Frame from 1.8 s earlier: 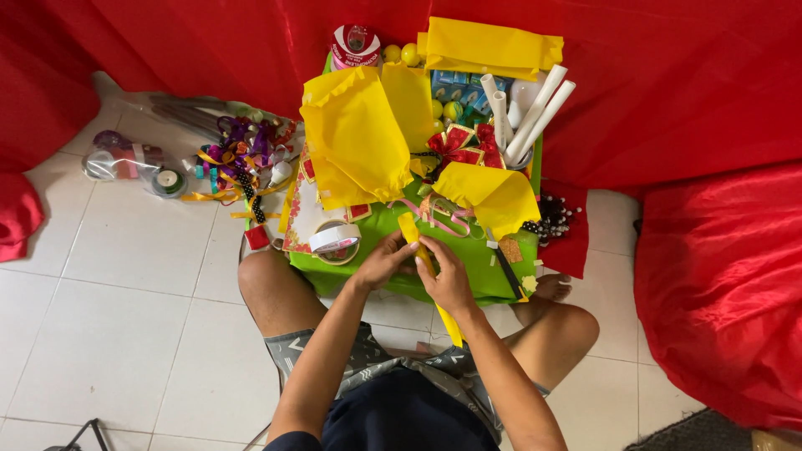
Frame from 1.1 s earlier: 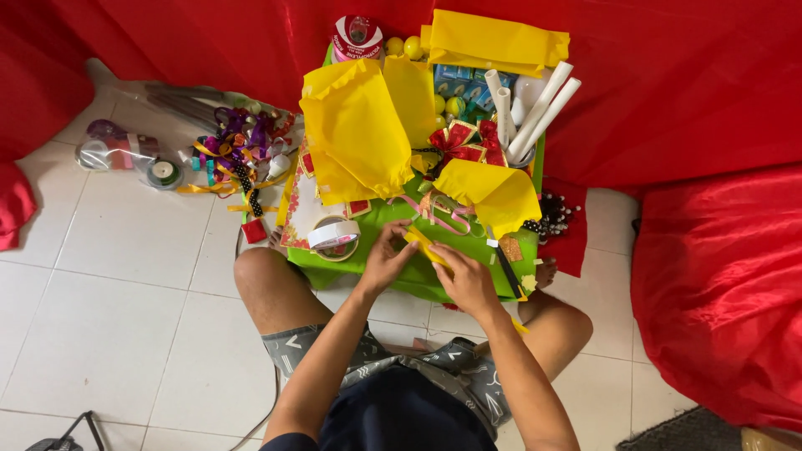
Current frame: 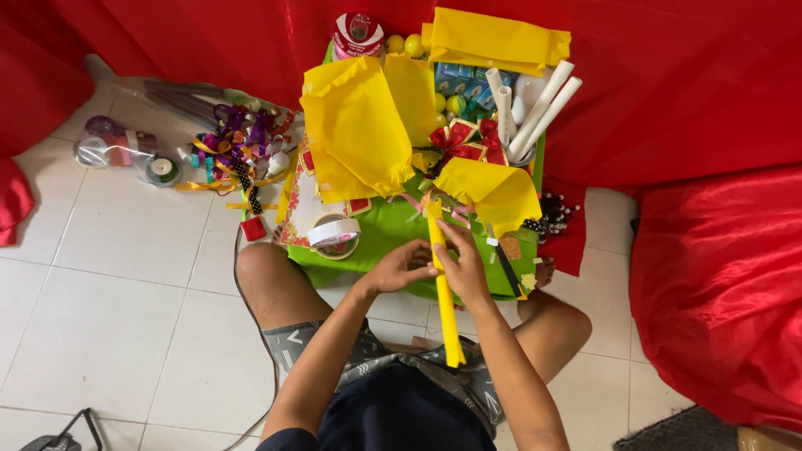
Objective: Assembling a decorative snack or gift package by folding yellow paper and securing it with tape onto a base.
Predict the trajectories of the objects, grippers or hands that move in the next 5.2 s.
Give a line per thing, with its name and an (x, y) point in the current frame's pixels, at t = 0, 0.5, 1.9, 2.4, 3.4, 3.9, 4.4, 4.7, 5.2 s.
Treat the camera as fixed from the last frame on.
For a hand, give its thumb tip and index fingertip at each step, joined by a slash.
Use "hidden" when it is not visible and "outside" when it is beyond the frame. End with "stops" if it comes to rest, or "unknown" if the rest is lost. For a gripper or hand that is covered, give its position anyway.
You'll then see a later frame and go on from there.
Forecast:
rolled yellow paper tube: (444, 283) (433, 276) (435, 297) (429, 304) (426, 320) (421, 324) (416, 303) (415, 296) (417, 292)
left hand: (437, 276)/(437, 254) (433, 260)/(437, 237) (441, 298)/(451, 264) (435, 305)/(448, 274) (437, 319)/(450, 284) (435, 321)/(449, 287) (435, 318)/(451, 305) (432, 310)/(458, 307) (428, 304)/(455, 301)
right hand: (437, 246)/(437, 221) (426, 241)/(433, 212) (471, 271)/(473, 256) (454, 285)/(464, 260) (449, 301)/(469, 274) (455, 300)/(461, 290) (456, 312)/(469, 296) (467, 313)/(479, 318) (458, 305)/(470, 299)

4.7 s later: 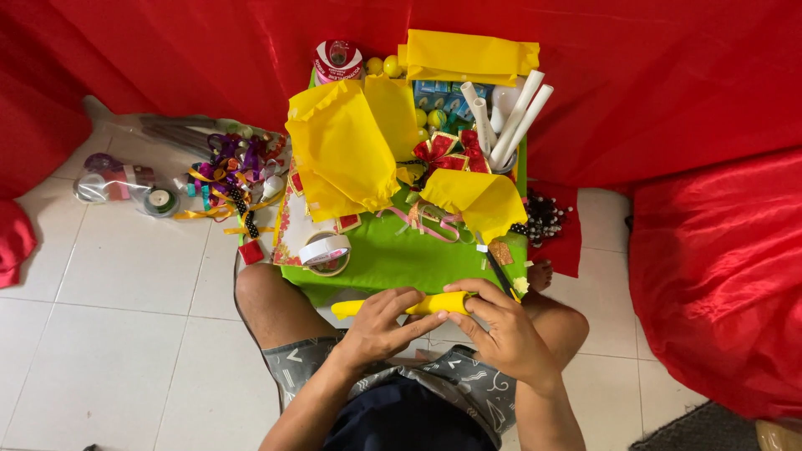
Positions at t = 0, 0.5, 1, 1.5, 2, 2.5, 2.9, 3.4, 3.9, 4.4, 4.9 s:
rolled yellow paper tube: (402, 306) (404, 301) (410, 308) (422, 309) (423, 304) (426, 298) (414, 305) (450, 302) (462, 298) (439, 315) (435, 311)
left hand: (421, 318)/(445, 313) (417, 313)/(441, 307) (424, 315)/(439, 308) (427, 320)/(437, 298) (433, 317)/(439, 287) (429, 312)/(442, 291) (433, 306)/(453, 295) (457, 350)/(471, 344) (440, 342)/(454, 341) (423, 317)/(412, 303) (419, 310)/(406, 290)
right hand: (452, 319)/(465, 323) (444, 311)/(455, 304) (449, 313)/(455, 303) (457, 307)/(454, 288) (452, 298)/(454, 275) (454, 293)/(456, 281) (472, 319)/(487, 294) (470, 316)/(454, 307) (468, 307)/(444, 296) (432, 330)/(443, 313) (434, 324)/(431, 303)

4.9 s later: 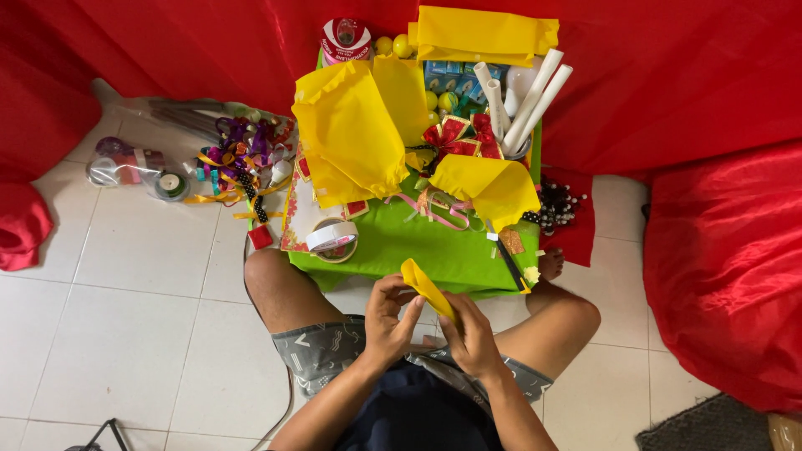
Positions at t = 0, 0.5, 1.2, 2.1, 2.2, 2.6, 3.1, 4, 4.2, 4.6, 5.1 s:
rolled yellow paper tube: (440, 303) (438, 310) (439, 317) (440, 333) (439, 332) (439, 327) (429, 318) (443, 331) (444, 331) (438, 323) (441, 306)
left hand: (423, 303)/(410, 282) (420, 298)/(406, 267) (404, 290)/(401, 283) (399, 299)/(399, 299) (399, 300)/(400, 300) (397, 303)/(396, 302) (422, 322)/(418, 292) (434, 321)/(429, 297) (432, 316)/(427, 293) (427, 302)/(413, 276) (428, 305)/(424, 292)
right hand: (438, 317)/(436, 295) (431, 329)/(436, 302) (433, 327)/(432, 304) (428, 345)/(420, 318) (420, 339)/(415, 318) (424, 312)/(427, 335) (434, 299)/(429, 335) (435, 305)/(429, 327) (434, 304)/(421, 320) (423, 318)/(409, 301) (427, 305)/(425, 275)

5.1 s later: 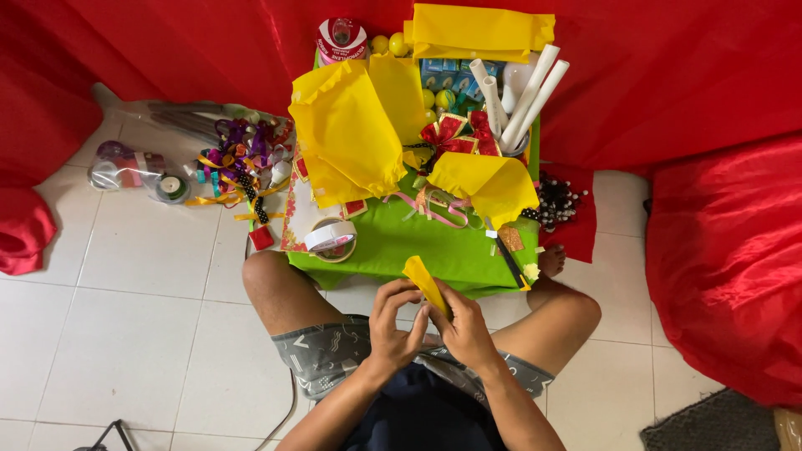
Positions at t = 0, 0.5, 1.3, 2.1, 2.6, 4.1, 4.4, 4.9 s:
right hand: (426, 304)/(423, 274) (429, 298)/(432, 272) (436, 302)/(436, 271) (423, 303)/(423, 280) (433, 316)/(433, 290) (433, 317)/(429, 295) (427, 310)/(422, 298) (425, 305)/(421, 302)

